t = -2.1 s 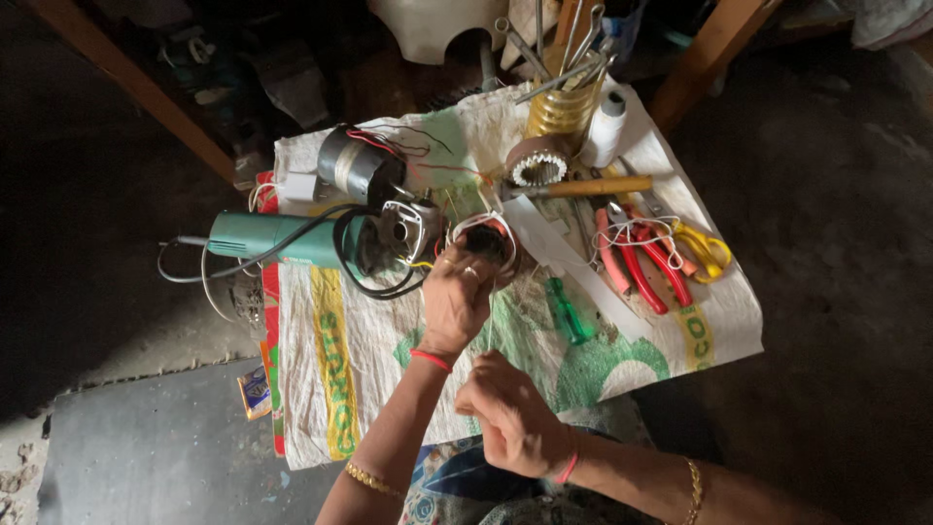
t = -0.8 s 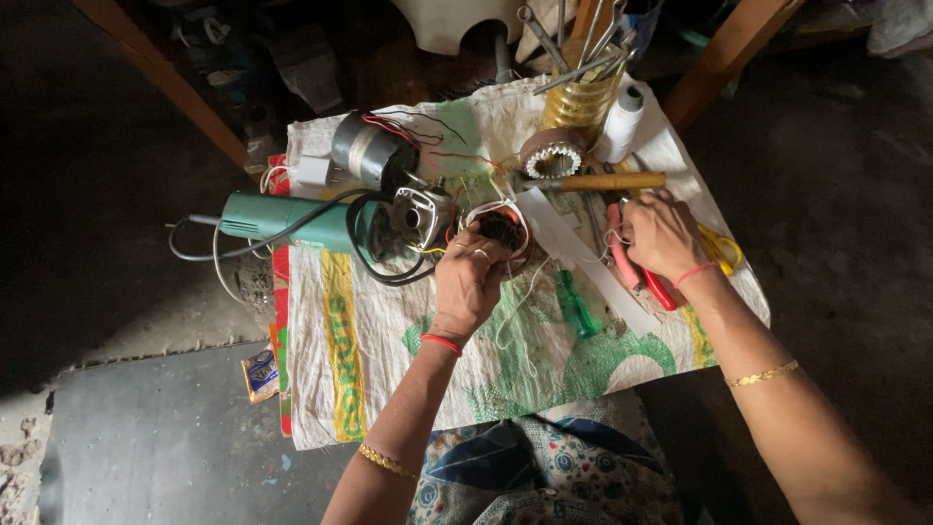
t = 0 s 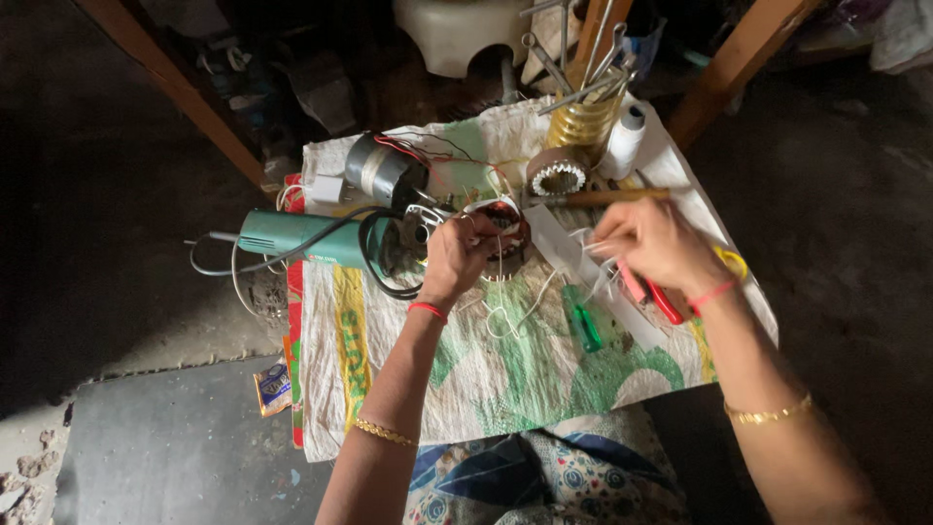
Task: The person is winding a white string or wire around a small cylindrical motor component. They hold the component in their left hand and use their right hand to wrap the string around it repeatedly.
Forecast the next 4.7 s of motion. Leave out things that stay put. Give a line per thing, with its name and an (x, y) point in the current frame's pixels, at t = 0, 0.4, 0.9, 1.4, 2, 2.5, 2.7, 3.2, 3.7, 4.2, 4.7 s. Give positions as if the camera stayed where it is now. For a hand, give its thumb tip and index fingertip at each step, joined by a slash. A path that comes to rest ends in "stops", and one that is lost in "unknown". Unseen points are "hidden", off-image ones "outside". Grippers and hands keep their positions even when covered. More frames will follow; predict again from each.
white string: (580, 268) (538, 293) (541, 293) (527, 298) (529, 298) (527, 298) (527, 297) (519, 297) (518, 304) stops
left hand: (500, 243)/(495, 230) (501, 239)/(493, 228) (499, 239)/(491, 228) (500, 238)/(493, 227) (500, 240)/(494, 230) (502, 242)/(494, 231) (505, 242)/(495, 231) (506, 257)/(497, 248) (514, 273)/(506, 264) (510, 274)/(506, 264) (506, 275)/(505, 266)
right hand: (597, 256)/(594, 254) (574, 277)/(577, 282) (605, 249)/(597, 244) (553, 257)/(552, 260) (539, 259)/(544, 255) (538, 258)/(547, 256) (539, 253)/(547, 240) (545, 263)/(547, 261) (529, 285)/(527, 277) stops

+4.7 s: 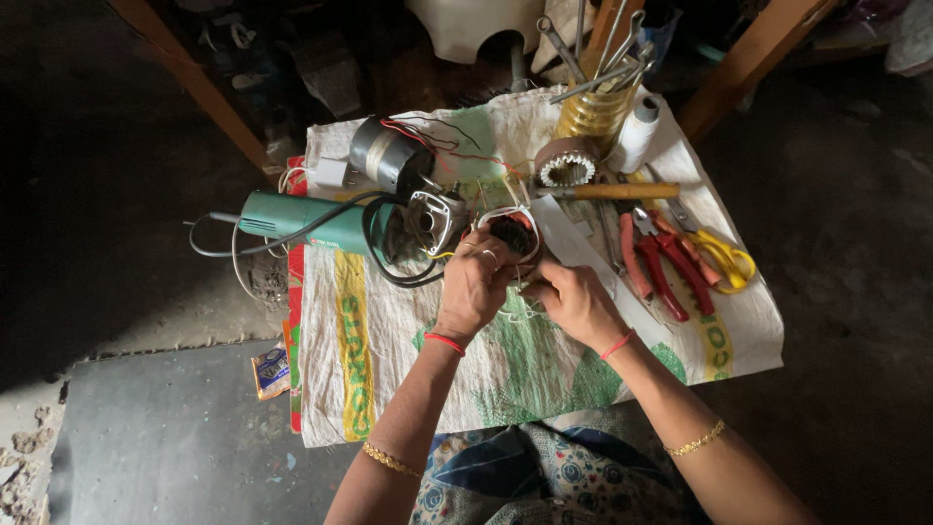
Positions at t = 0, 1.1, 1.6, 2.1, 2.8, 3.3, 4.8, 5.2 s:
white string: (522, 303) (547, 294) (548, 293) (550, 292) (580, 183) (558, 275) (636, 203) (660, 234)
right hand: (538, 284)/(533, 276) (529, 267)/(516, 260) (511, 256)/(524, 253) (532, 234)/(521, 232) (648, 112)/(629, 109) (619, 231)/(604, 211) (766, 152)/(745, 147) (560, 253)/(562, 233)

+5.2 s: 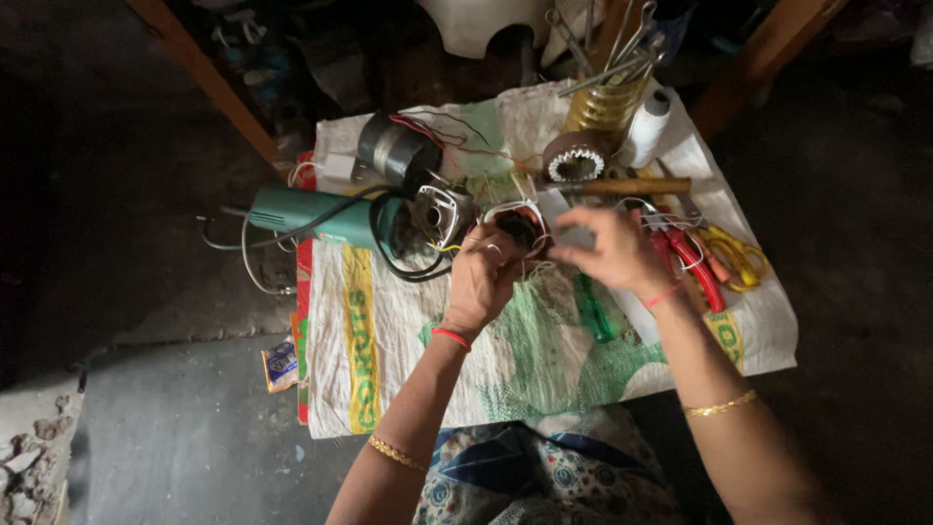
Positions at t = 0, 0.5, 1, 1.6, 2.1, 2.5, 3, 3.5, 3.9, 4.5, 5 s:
white string: (663, 230) (643, 191) (637, 222) (659, 223) (664, 221) (656, 223) (662, 221) (665, 223) (663, 227) (650, 216) (650, 223)
right hand: (562, 249)/(565, 230) (727, 143)/(733, 144) (552, 255)/(556, 226) (511, 206)/(514, 219) (501, 166)/(516, 180) (482, 212)/(508, 221) (496, 213)/(519, 228) (501, 215)/(528, 231) (503, 233)/(531, 251) (517, 330)/(525, 335) (554, 238)/(558, 235)

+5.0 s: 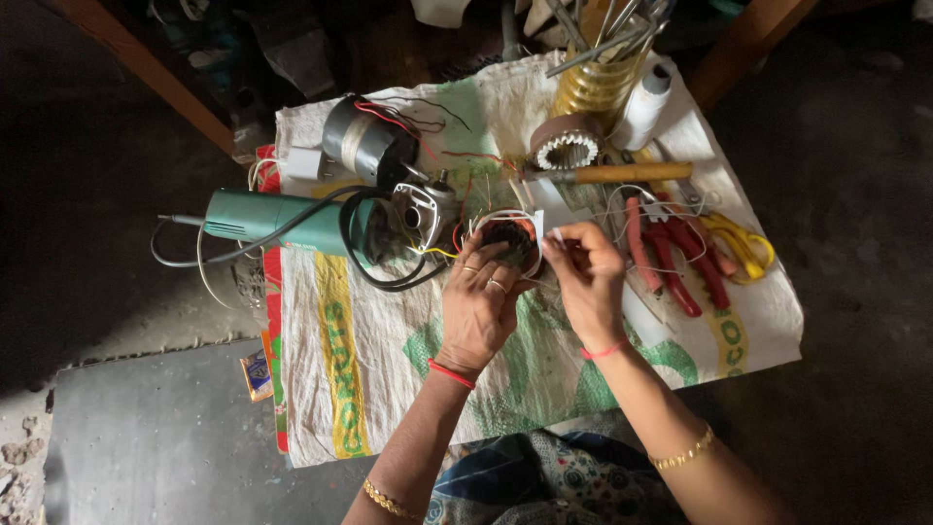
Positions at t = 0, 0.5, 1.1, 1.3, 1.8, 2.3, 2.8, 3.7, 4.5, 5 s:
left hand: (534, 283)/(519, 269) (529, 281)/(517, 266) (526, 282)/(518, 266) (522, 281)/(519, 262) (524, 280)/(514, 271) (525, 278)/(514, 266) (526, 280)/(517, 264) (513, 281)/(511, 266) (503, 287)/(510, 277) (507, 288)/(511, 272)
right hand: (547, 245)/(551, 241) (535, 233)/(543, 235) (525, 233)/(527, 226) (527, 236)/(536, 235) (524, 254)/(539, 241) (524, 258)/(539, 241) (523, 258)/(542, 247) (520, 256)/(539, 245) (520, 260)/(536, 247) (524, 276)/(544, 282)

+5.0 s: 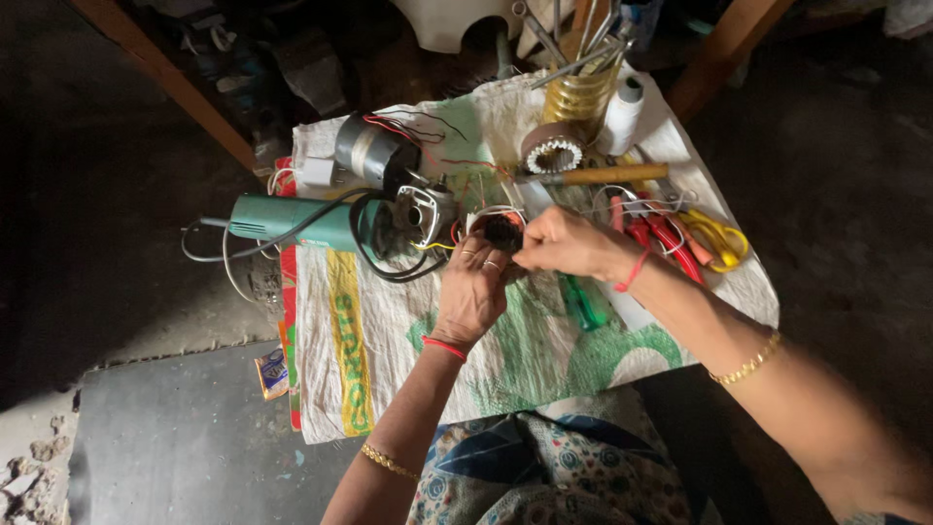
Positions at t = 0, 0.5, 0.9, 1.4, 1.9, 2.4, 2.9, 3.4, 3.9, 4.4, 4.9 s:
white string: (639, 216) (634, 218) (631, 223) (631, 222) (637, 223) (634, 224) (630, 221) (637, 229) (620, 252) (577, 305) (571, 311)
left hand: (502, 273)/(506, 258) (499, 271)/(505, 257) (506, 271)/(510, 249) (507, 270)/(506, 258) (509, 270)/(511, 255) (513, 270)/(509, 257) (502, 269)/(507, 254) (504, 268)/(508, 254) (506, 270)/(504, 258) (497, 261)/(504, 252) (484, 235)/(475, 226)
right hand: (518, 262)/(537, 269) (512, 264)/(527, 268) (526, 302)/(516, 284) (519, 263)/(528, 299) (520, 275)/(525, 298) (528, 253)/(537, 285) (522, 255)/(523, 282) (530, 332)/(524, 322) (502, 469)/(508, 447) (591, 262)/(587, 254) (571, 241)/(576, 244)

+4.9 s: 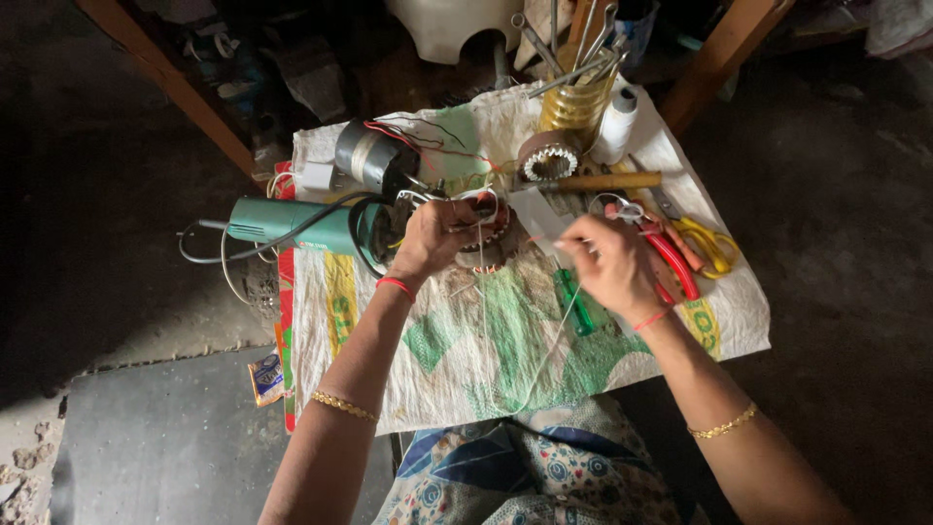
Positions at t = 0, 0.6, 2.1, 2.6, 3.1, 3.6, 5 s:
white string: (566, 309) (523, 329) (521, 328) (522, 331) (521, 337) (520, 337) (519, 329)
left hand: (483, 235)/(474, 226) (479, 226)/(470, 218) (480, 227)/(475, 220) (482, 229)/(471, 222) (498, 248)/(493, 236) (504, 269)/(504, 259) (509, 272)/(510, 260)
right hand: (567, 241)/(572, 245) (520, 247)/(517, 244) (518, 240)/(520, 235) (515, 244)/(514, 240) (521, 264)/(520, 267) (507, 281)/(523, 270) (531, 284)/(523, 243)

